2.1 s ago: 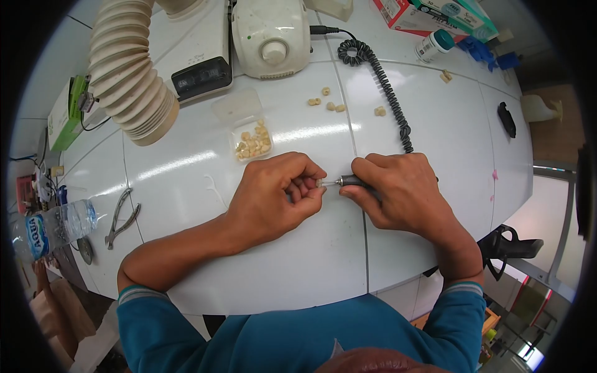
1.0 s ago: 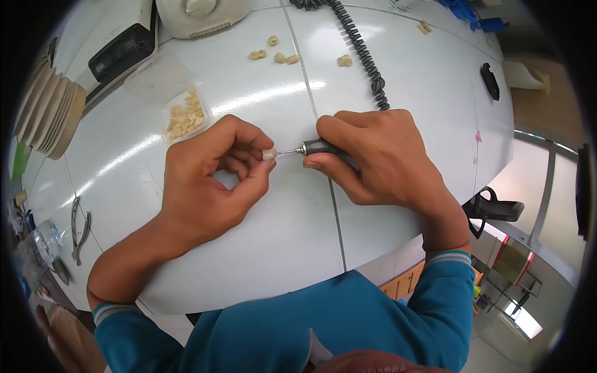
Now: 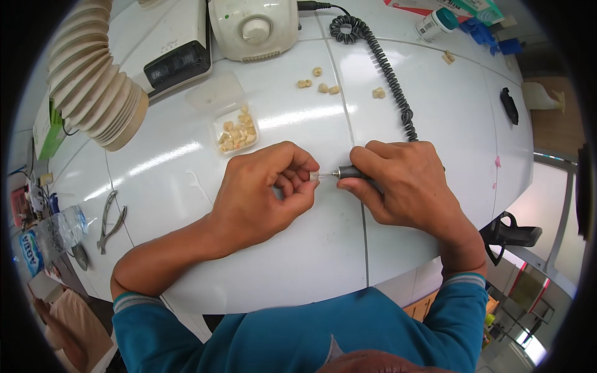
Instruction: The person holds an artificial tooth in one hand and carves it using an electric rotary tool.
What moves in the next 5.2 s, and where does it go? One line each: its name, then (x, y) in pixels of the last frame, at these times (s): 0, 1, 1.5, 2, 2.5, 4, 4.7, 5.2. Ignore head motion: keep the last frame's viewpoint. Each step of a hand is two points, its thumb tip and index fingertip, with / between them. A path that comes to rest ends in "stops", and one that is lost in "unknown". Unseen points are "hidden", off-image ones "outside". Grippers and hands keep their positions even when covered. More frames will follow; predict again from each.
black corded rotary handpiece: (355, 173) (355, 173) (355, 172) (373, 164) (371, 167) (368, 167) (369, 167) (355, 175)
left hand: (310, 186)/(309, 171) (312, 185)/(311, 174) (312, 186)/(311, 173) (307, 187)/(307, 171) (318, 186)/(307, 174) (319, 198)/(308, 177) (306, 189)/(305, 176) (310, 188)/(311, 173)
right hand: (341, 182)/(368, 172) (347, 183)/(371, 173) (347, 183)/(373, 173) (358, 176)/(384, 169) (357, 179)/(382, 170) (356, 180)/(381, 169) (365, 175)/(389, 169) (360, 186)/(383, 176)

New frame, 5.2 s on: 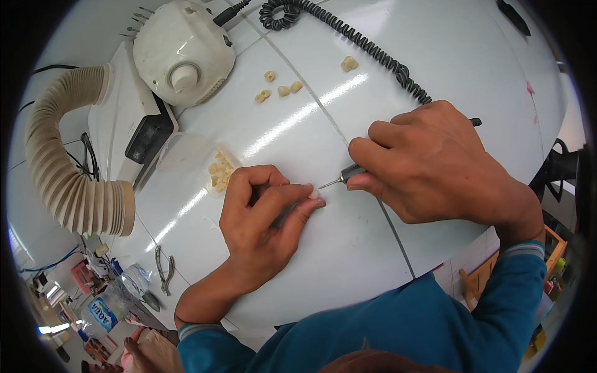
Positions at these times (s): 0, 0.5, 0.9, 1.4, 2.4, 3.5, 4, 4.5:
black corded rotary handpiece: (355, 172) (351, 177) (347, 181) (343, 182) stops
right hand: (365, 182)/(389, 162) (364, 192)/(376, 163) (361, 192)/(374, 167) (362, 191)/(379, 172) (359, 192)/(376, 174) (356, 191)/(375, 174) stops

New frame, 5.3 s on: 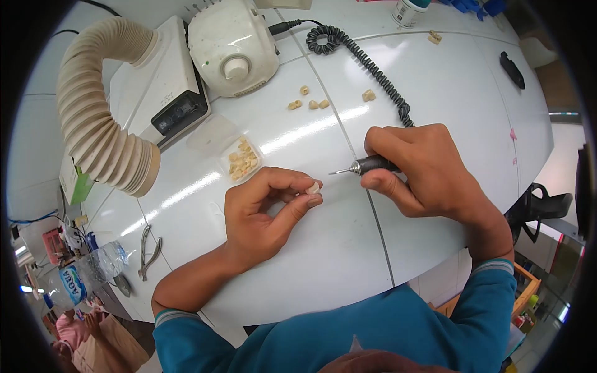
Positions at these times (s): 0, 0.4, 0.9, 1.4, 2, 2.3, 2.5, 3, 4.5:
black corded rotary handpiece: (375, 164) (363, 173) (360, 172) (360, 174) (359, 174) (358, 175) stops
left hand: (309, 201)/(305, 186) (311, 195)/(314, 178) (309, 197)/(312, 181) (310, 196)/(312, 184) (314, 196)/(313, 184) (315, 196)/(314, 184) (313, 198)/(312, 185) stops
right hand: (357, 180)/(380, 159) (349, 188)/(375, 169) (347, 186)/(375, 168) (345, 190)/(373, 170) (345, 190)/(372, 171) stops

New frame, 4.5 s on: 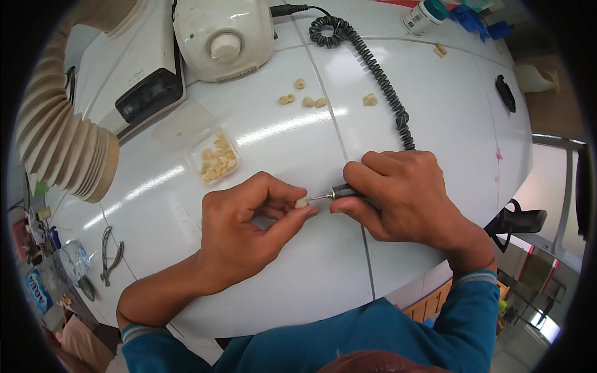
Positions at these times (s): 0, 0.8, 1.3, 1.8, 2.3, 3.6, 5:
left hand: (306, 213)/(296, 198) (306, 214)/(296, 199) (306, 215)/(297, 200) (305, 215)/(296, 200) (306, 214)/(299, 198) (301, 209)/(309, 191) (298, 208)/(306, 193)

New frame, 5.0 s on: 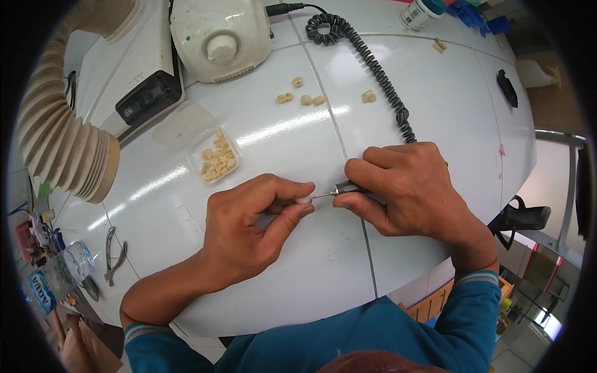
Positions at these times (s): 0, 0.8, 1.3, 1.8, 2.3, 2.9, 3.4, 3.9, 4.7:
black corded rotary handpiece: (349, 187) (348, 189) (346, 190) (343, 191) (347, 190) (347, 190) (358, 182) (361, 181) (353, 185)

